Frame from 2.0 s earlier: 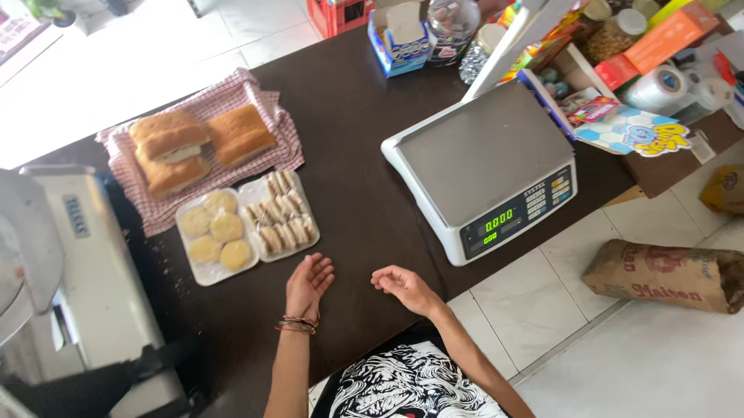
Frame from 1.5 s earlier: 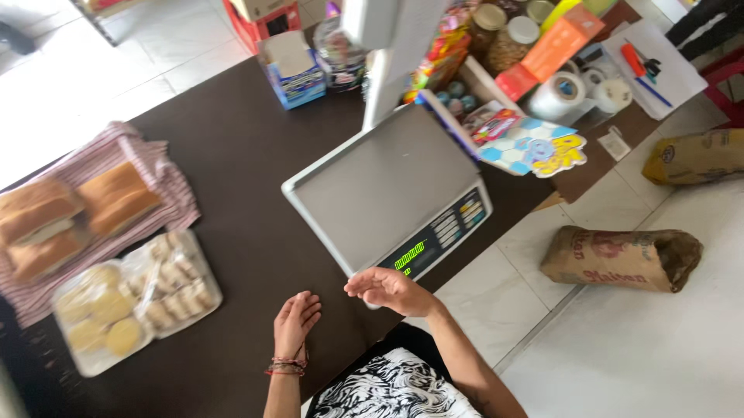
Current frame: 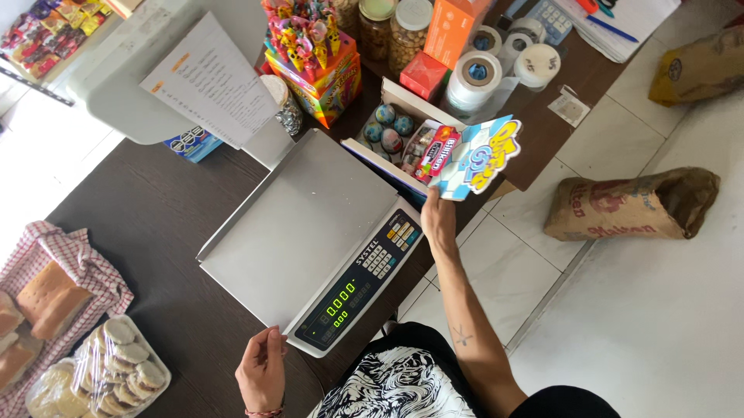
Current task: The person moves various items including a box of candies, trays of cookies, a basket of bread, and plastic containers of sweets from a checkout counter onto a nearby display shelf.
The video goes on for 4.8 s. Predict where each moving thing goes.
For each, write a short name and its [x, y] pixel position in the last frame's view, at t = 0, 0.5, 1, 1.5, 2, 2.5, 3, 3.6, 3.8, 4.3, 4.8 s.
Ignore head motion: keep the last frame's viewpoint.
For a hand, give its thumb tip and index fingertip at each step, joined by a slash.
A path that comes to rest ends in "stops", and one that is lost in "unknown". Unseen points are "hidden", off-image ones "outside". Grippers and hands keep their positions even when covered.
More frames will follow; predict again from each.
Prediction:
blue and white candy display box: [416, 142] [445, 164] [459, 169] [485, 191] [506, 212] [519, 229] [489, 216] [301, 308] [251, 397] outside outside
left hand: [273, 333]/[278, 328] [345, 301]/[353, 295] [435, 288]/[437, 284] [444, 272]/[439, 260] [432, 233]/[437, 238] [433, 219]/[445, 230] [435, 203]/[433, 210] [256, 360]/[263, 335] outside outside outside
right hand: [432, 188]/[427, 193] [460, 199]/[465, 196] [482, 201]/[479, 204] [511, 225]/[510, 224] [538, 251]/[542, 246] [556, 268]/[559, 256] [558, 235]/[553, 223] [367, 275]/[356, 250] [295, 357]/[282, 331] outside outside

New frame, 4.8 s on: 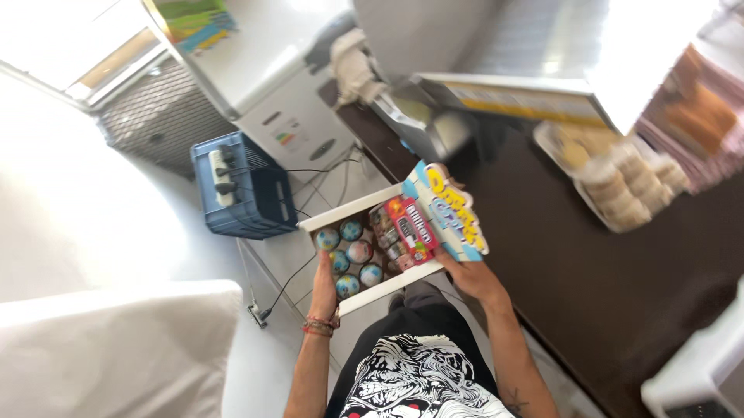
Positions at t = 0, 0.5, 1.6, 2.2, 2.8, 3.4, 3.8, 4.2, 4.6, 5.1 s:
blue and white candy display box: [378, 244] [317, 199] [300, 20] outside outside outside outside outside outside hidden
left hand: [334, 237]/[352, 238] [269, 213]/[283, 215] [262, 38]/[271, 59] [290, 33]/[293, 35] [298, 35]/[289, 40] [296, 33]/[287, 39] [294, 34]/[287, 43] [274, 51]/[278, 71] [299, 131]/[301, 150] [416, 260]/[407, 269]
right hand: [434, 255]/[432, 233] [356, 171]/[352, 171] [317, 1]/[325, 1] outside/[328, 22] outside outside [303, 34]/[309, 17] [262, 80]/[272, 59] [296, 143]/[295, 139] [410, 295]/[414, 285]

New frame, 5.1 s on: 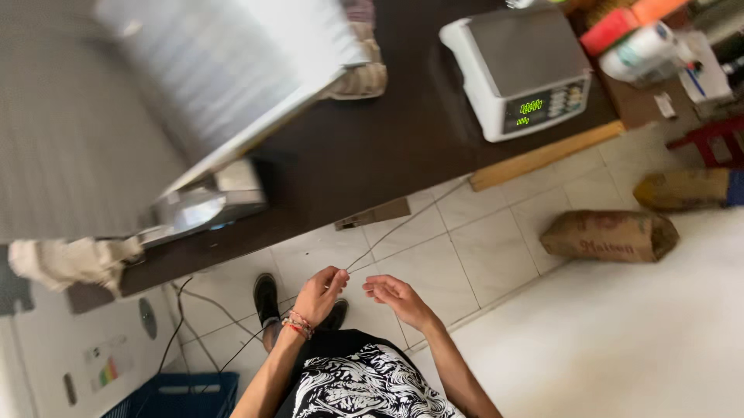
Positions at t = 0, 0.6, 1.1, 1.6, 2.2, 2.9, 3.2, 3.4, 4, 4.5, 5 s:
tray of round yellow cookies: hidden [295, 65] [295, 65] [295, 65] [295, 65] [293, 67] [291, 68] [289, 78] [336, 129] [356, 197] [271, 316]
tray of filled sandwich cookies: [358, 79] [358, 79] [358, 79] [358, 79] [358, 79] [349, 69] [349, 62] [350, 67] [395, 112] [409, 165] [327, 254]
left hand: [344, 270]/[347, 281] [438, 248]/[435, 256] [427, 159]/[423, 168] [426, 129]/[425, 139] [357, 138]/[354, 144] [285, 95]/[280, 109] [264, 81]/[269, 98] [261, 96]/[271, 98] [308, 152]/[319, 146] [332, 230]/[335, 216] [260, 368]/[251, 337]
right hand: [374, 288]/[365, 279] [436, 251]/[426, 246] [452, 169]/[441, 167] [454, 113]/[440, 116] [368, 91]/[360, 98] [372, 86]/[365, 87] [366, 56]/[352, 75] [365, 56]/[345, 74] [412, 101]/[391, 112] [422, 143]/[402, 159] [329, 220]/[317, 243]

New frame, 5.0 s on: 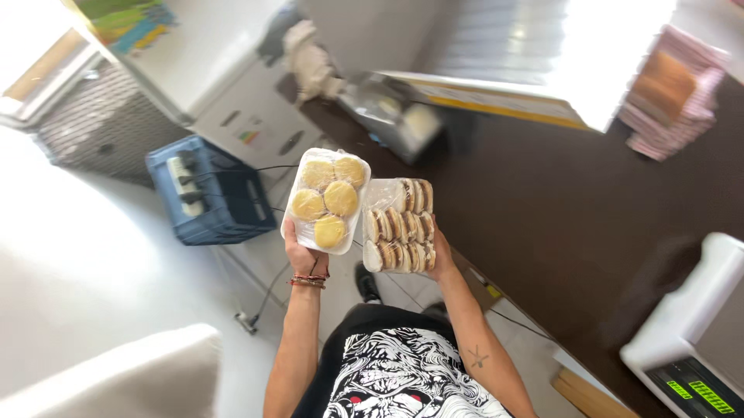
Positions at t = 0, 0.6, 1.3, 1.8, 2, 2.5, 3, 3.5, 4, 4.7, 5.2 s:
tray of round yellow cookies: [327, 201] [180, 174] [161, 136] [163, 74] [183, 73] [186, 59] stops
tray of filled sandwich cookies: [400, 225] [258, 125] outside outside stops
bread basket with checkered cloth: [663, 87] [663, 87] [663, 87] [663, 87] [663, 87] [663, 87] [663, 87] [663, 87] [663, 87] [658, 48] [667, 84]
left hand: [286, 215]/[306, 198] [140, 203]/[160, 180] [111, 151]/[138, 140] [105, 70]/[139, 66] [110, 53]/[150, 53] [148, 77]/[157, 91] [278, 110]/[275, 126] [380, 243]/[367, 243] [475, 248]/[472, 251] [617, 121]/[624, 90] [614, 158]/[621, 129]
right hand: [432, 214]/[407, 215] [287, 104]/[268, 110] outside/[237, 9] [224, 5]/[234, 20] [206, 31]/[223, 53] [208, 39]/[220, 35] [273, 122]/[274, 129] [396, 271]/[383, 267] [467, 325]/[451, 330] [539, 329]/[526, 331] [596, 308]/[586, 313]

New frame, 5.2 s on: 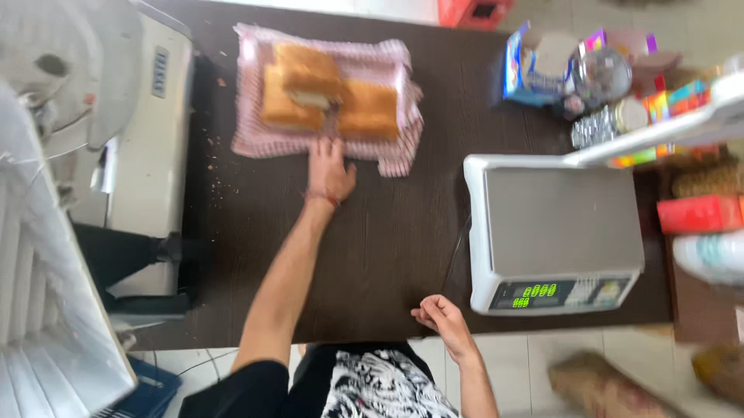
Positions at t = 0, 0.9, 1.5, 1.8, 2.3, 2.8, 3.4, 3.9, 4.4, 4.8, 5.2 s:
bread basket with checkered cloth: [328, 100] [346, 263] [323, 256] [310, 293] [290, 371] outside outside outside outside outside outside
left hand: [355, 165]/[340, 141] [272, 260]/[271, 262] [281, 273]/[271, 268] [262, 298]/[252, 288] [232, 382]/[234, 391] outside outside outside outside outside outside
right hand: [426, 301]/[423, 310] [431, 251]/[434, 240] [411, 227]/[416, 236] [396, 252]/[397, 255] [367, 292]/[363, 291] [233, 357]/[240, 356] [49, 409]/[56, 382] outside outside outside outside

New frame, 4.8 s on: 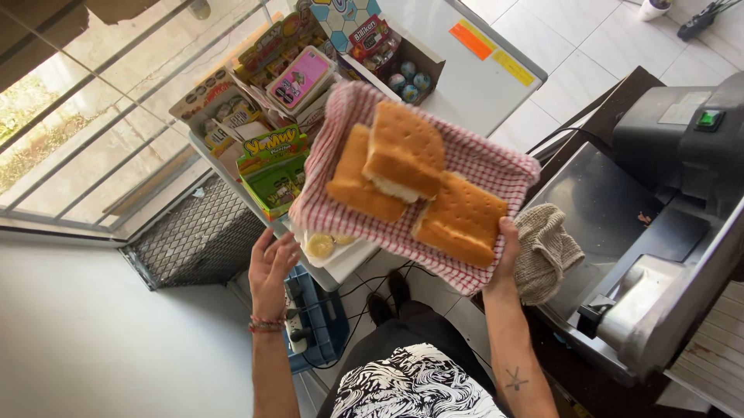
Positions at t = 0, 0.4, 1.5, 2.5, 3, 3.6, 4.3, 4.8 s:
bread basket with checkered cloth: [413, 188] [471, 99] [480, 24] [427, 23] [427, 19] [427, 19] [427, 19] hidden
left hand: [284, 248]/[271, 228] [273, 276]/[271, 270] [304, 269]/[294, 264] [303, 267]/[293, 262] [311, 269]/[296, 257] [378, 332]/[377, 330] outside outside
right hand: [501, 214]/[487, 195] [533, 154]/[517, 129] [522, 37]/[513, 30] [468, 42]/[462, 68] [434, 158]/[432, 156] [437, 317]/[423, 313] outside outside

